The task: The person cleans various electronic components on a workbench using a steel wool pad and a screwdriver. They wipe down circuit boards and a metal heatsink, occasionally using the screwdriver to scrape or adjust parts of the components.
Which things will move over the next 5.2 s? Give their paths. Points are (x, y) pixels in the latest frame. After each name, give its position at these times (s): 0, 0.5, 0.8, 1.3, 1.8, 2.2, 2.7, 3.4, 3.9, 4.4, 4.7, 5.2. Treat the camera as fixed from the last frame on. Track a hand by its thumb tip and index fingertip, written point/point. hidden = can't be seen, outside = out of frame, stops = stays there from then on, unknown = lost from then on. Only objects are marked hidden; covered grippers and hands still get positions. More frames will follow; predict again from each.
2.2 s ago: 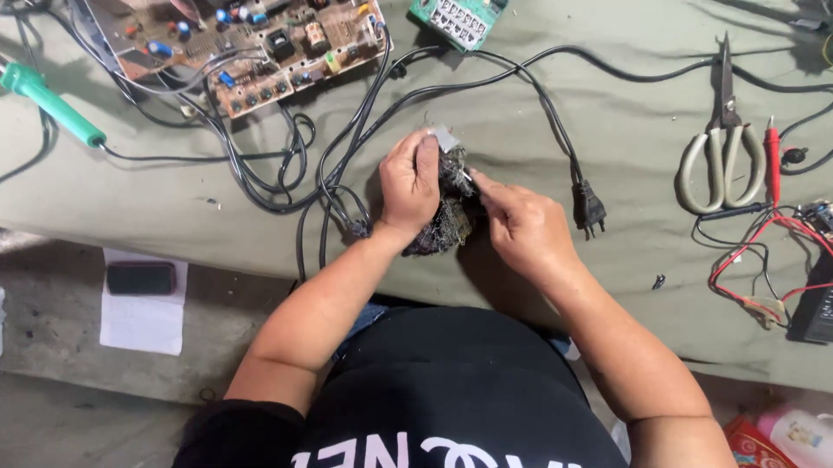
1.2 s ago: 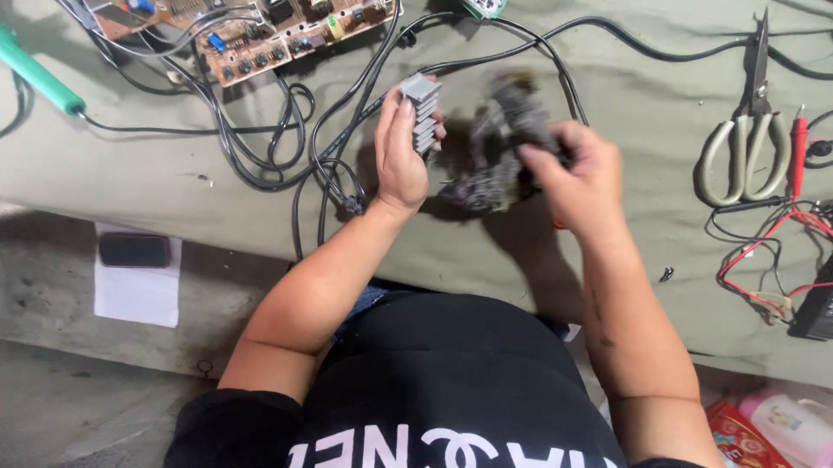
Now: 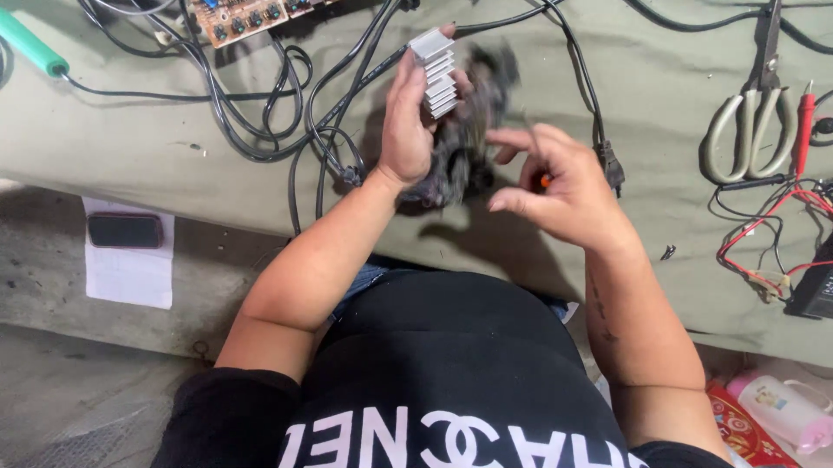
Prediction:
finned aluminium heatsink: (436, 72) (461, 90) (462, 93) (467, 92) (467, 96) (455, 92) (450, 98) (455, 94) (448, 97) (447, 89) stops
dark frayed steel wool pad: (462, 137) (473, 145) (473, 145) (470, 142) (464, 153) (458, 151) (453, 160) (455, 159) (455, 153) stops
orange and black screwdriver: (541, 175) (536, 162) (515, 154) (496, 148) (496, 156) (478, 149) (474, 144) hidden hidden hidden hidden hidden
left hand: (419, 67)/(445, 32) (448, 85)/(477, 55) (438, 75)/(480, 72) (440, 77)/(466, 91) (441, 79)/(468, 97) (428, 77)/(458, 94) (425, 86)/(458, 95) (426, 89)/(452, 90) (420, 96)/(448, 97) (417, 86)/(446, 91) stops
right hand: (487, 206)/(491, 138) (548, 184)/(534, 159) (522, 170)/(512, 145) (508, 168)/(494, 137) (521, 178)/(503, 151) (502, 175)/(480, 140) (499, 173)/(471, 145) (493, 176)/(462, 136) (483, 181)/(457, 144) (481, 174)/(457, 135) (484, 178)/(452, 147) (489, 170)/(458, 136)

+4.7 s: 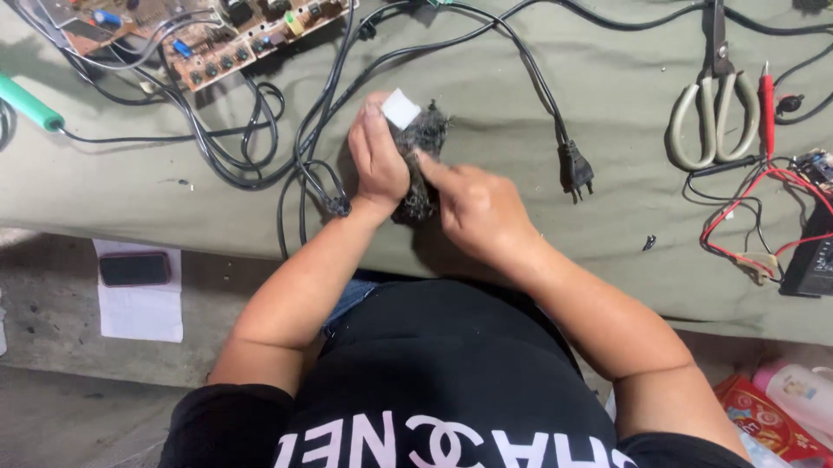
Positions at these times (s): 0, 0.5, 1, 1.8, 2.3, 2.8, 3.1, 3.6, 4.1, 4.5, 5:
right hand: (447, 188)/(415, 162) (452, 180)/(419, 151) (458, 171)/(427, 145) (452, 172)/(419, 143) (461, 173)/(428, 146) (454, 180)/(425, 156) (454, 186)/(423, 160) (457, 168)/(428, 141) (454, 170)/(420, 143) (454, 163)/(426, 136) (450, 174)/(418, 148)

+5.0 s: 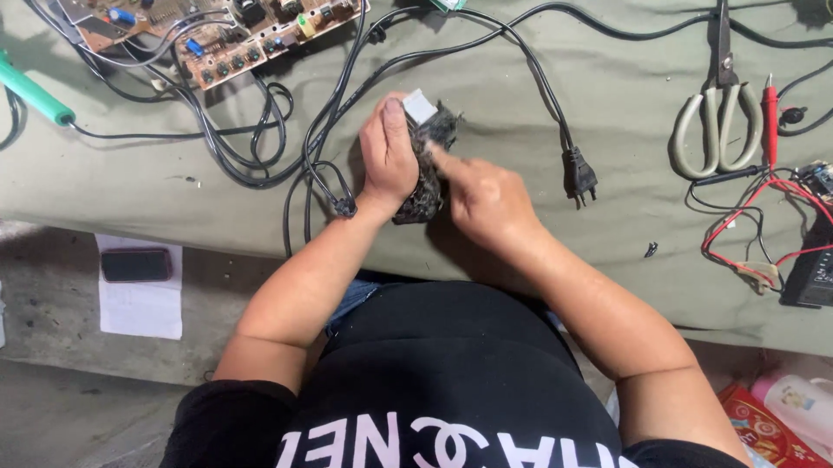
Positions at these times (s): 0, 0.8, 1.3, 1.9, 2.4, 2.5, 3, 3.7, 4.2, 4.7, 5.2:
finned aluminium heatsink: (418, 108) (379, 100) (377, 99) (391, 113) (398, 117) (398, 114) (409, 135) (425, 125) (432, 131) (430, 141) (429, 152)
dark frayed steel wool pad: (427, 166) (415, 135) (463, 130) (448, 147) (450, 146) (452, 148) (453, 150) (483, 130) (450, 148) (460, 151) (464, 171)
orange and black screwdriver: hidden (484, 124) (513, 120) (481, 154) (487, 153) (488, 155) (488, 154) (482, 130) (477, 109) (498, 121) (495, 135)
left hand: (387, 105)/(417, 112) (356, 90)/(395, 76) (350, 80)/(389, 76) (375, 92)/(408, 87) (377, 89)/(424, 90) (376, 83)/(424, 82) (397, 103)/(429, 123) (416, 120)/(436, 109) (444, 125)/(453, 108) (437, 122)/(433, 112) (442, 128)/(436, 131)
right hand: (459, 178)/(428, 151) (490, 147)/(487, 111) (487, 146)/(490, 106) (468, 171)/(468, 133) (469, 167)/(467, 129) (468, 166)/(467, 129) (469, 166)/(468, 129) (515, 136)/(514, 118) (447, 103)/(445, 97) (444, 127)/(445, 112) (450, 148)/(449, 124)

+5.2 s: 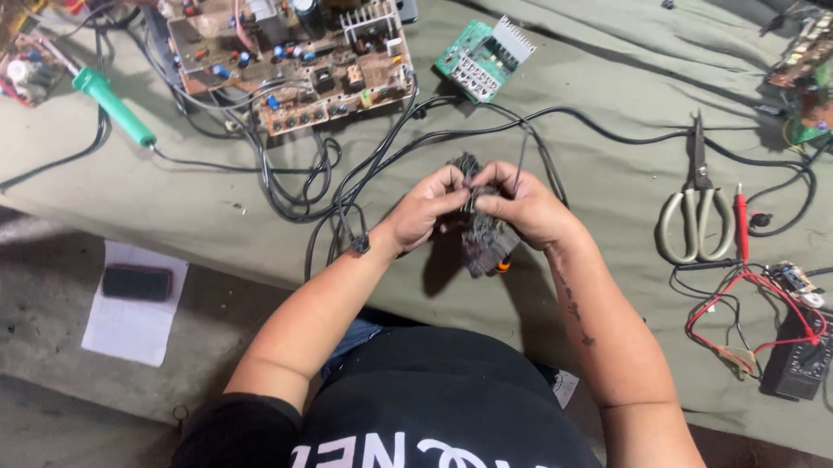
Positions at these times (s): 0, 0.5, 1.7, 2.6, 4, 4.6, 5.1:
finned aluminium heatsink: (456, 208) (457, 195) (463, 190) (423, 155) (432, 166) hidden hidden
dark frayed steel wool pad: (484, 227) (487, 214) (487, 231) (512, 160) (505, 158) (466, 174) (473, 175)
orange and black screwdriver: (513, 202) (517, 213) (523, 220) (560, 180) stops
left hand: (469, 190)/(463, 192) (475, 203)/(467, 187) (473, 197)/(469, 190) (428, 145)/(434, 130) (421, 143)/(448, 125) (466, 208)/(469, 139) (469, 212)/(476, 158)
right hand: (474, 207)/(476, 187) (479, 182)/(478, 178) (480, 193)/(480, 167) (460, 204)/(465, 177) (515, 137)/(508, 132) (453, 167)/(468, 149) (453, 180)/(467, 176)

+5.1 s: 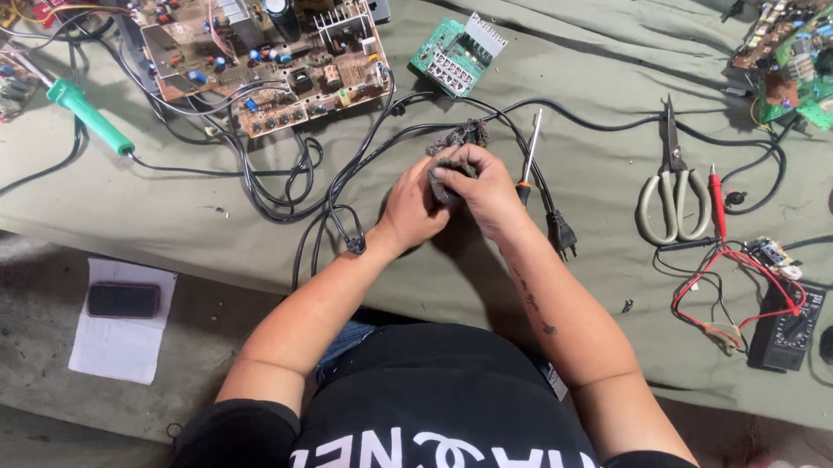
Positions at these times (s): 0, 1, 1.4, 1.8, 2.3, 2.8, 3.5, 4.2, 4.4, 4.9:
finned aluminium heatsink: hidden hidden hidden hidden hidden (398, 165) (411, 167) (417, 168) stops
dark frayed steel wool pad: (452, 169) (447, 164) (449, 161) (453, 162) (451, 157) (470, 143) (437, 164) (440, 179) (444, 176) (453, 180)
left hand: (450, 206)/(453, 152) (444, 201)/(438, 126) (448, 198)/(437, 128) (451, 198)/(438, 129) (444, 199)/(427, 126) (373, 136)/(416, 131) (398, 135)/(411, 134) (419, 140)/(425, 134) (425, 141)/(427, 133) (424, 147)/(424, 137)
right hand: (432, 175)/(445, 171) (433, 172)/(437, 163) (436, 172)/(436, 166) (442, 170)/(446, 165) (442, 163)/(447, 163) (482, 130)/(481, 124) (419, 185)/(426, 166) (433, 186)/(442, 176) (439, 190)/(443, 175) (445, 196)/(455, 187)

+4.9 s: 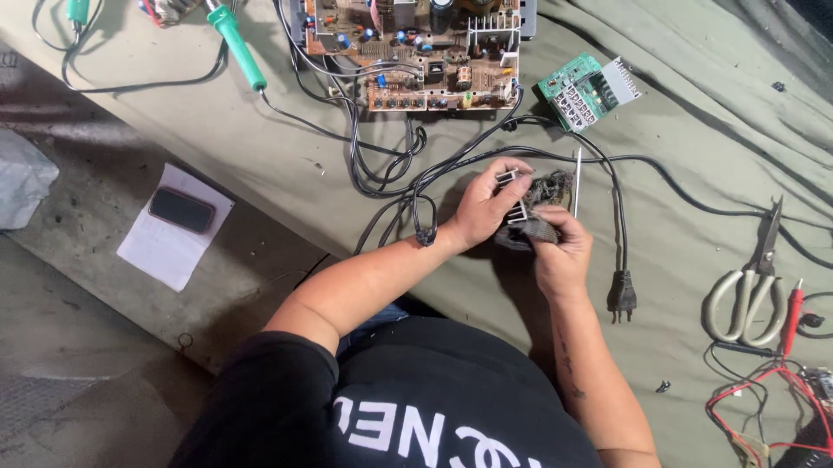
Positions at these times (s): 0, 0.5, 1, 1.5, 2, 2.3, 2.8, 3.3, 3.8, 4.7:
finned aluminium heatsink: (513, 195) (580, 193) (608, 202) (623, 172) (609, 171) stops
dark frayed steel wool pad: (538, 212) (583, 225) (659, 240) (577, 243) (574, 236) stops
short thin dark wire: hidden hidden hidden hidden hidden hidden (258, 27) (249, 38) (246, 48) (424, 183)
left hand: (527, 175)/(529, 166) (561, 174)/(557, 170) (597, 194)/(584, 184) (618, 190)/(624, 168) (362, 89)/(347, 49) (335, 86)/(324, 86) (258, 35)/(248, 34) (229, 52)/(230, 27) (228, 36)/(251, 29) (432, 219)/(385, 96)
right hand: (523, 224)/(537, 220) (605, 235)/(619, 238) (679, 250)/(702, 244) (572, 259)/(586, 248) (572, 257)/(580, 252) (575, 254)/(584, 251) (572, 254)/(580, 248) stops

